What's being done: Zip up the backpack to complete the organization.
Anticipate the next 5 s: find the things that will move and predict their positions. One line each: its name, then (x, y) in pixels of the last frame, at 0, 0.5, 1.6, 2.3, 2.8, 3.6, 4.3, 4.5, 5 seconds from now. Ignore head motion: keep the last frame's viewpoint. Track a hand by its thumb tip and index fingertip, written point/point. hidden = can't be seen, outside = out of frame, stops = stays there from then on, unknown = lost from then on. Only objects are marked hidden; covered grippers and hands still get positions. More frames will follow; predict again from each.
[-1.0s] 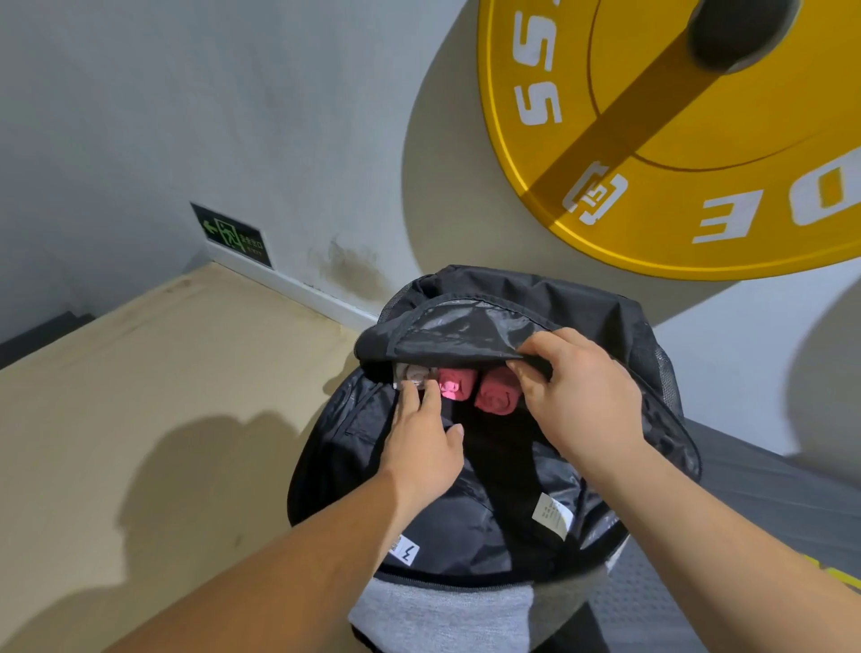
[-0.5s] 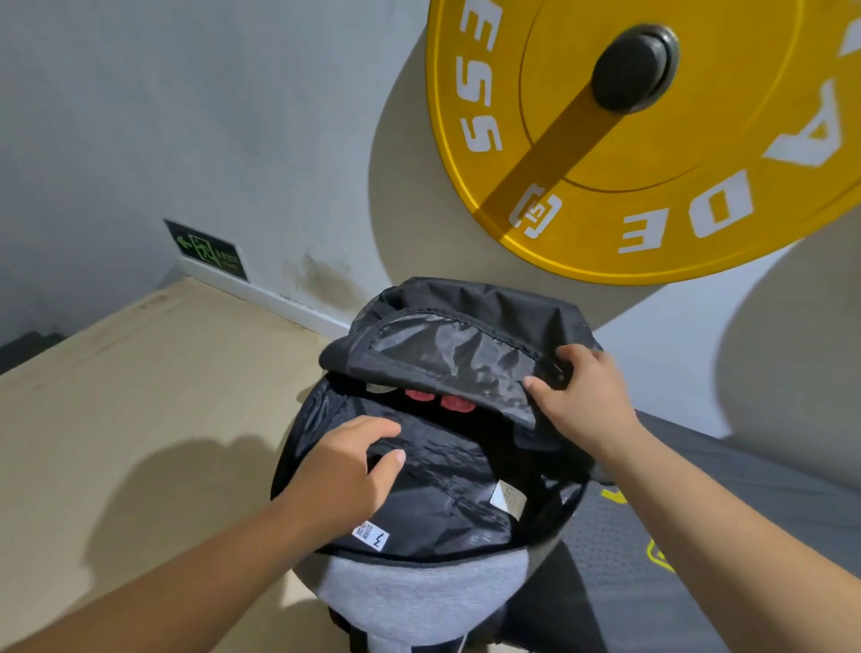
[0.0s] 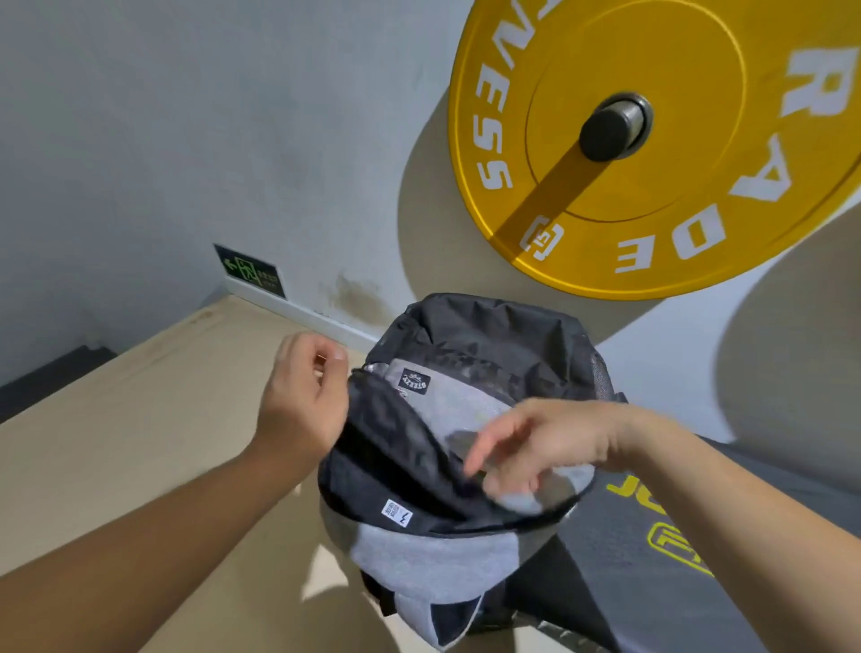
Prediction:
gray and black backpack: (468, 451) (461, 444) (468, 429) (469, 438) (461, 441) (450, 448) (451, 454) stops
left hand: (337, 354)/(340, 360) (316, 397)/(334, 397) (353, 388)/(360, 391) (307, 488)/(311, 499) (335, 575)/(341, 573) (328, 541)/(345, 523) (315, 517)/(319, 520) (373, 534)/(383, 521) (464, 549)/(443, 565)
right hand: (494, 494)/(478, 474) (411, 454)/(415, 426) (342, 420)/(357, 384) (354, 437)/(365, 396) (351, 487)/(344, 466) (350, 536)/(360, 538) (496, 534)/(503, 536) (511, 538)/(518, 547) (579, 496)/(598, 513)

